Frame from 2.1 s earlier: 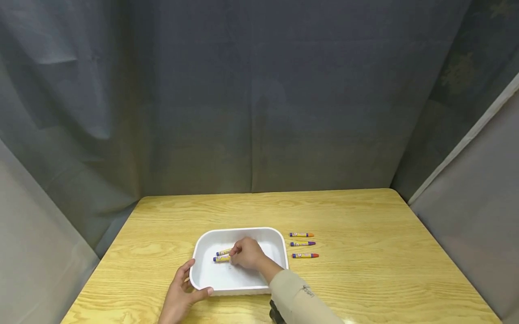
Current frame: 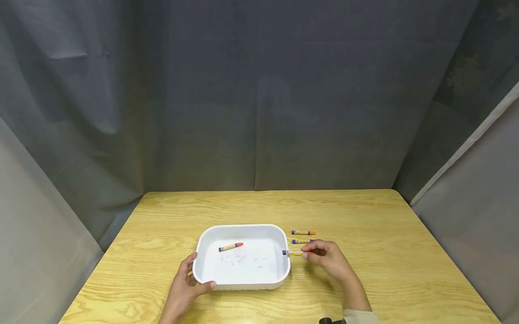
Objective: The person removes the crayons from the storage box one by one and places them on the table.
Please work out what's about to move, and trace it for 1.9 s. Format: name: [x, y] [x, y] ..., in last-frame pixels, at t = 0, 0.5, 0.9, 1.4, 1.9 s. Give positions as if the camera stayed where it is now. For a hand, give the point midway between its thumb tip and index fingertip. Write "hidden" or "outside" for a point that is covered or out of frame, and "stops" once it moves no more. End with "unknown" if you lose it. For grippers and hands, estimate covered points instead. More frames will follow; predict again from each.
dark red crayon: [297, 253] [310, 261] [310, 266] stops
right hand: [309, 251] [322, 259] [321, 263] [320, 260] [301, 234]

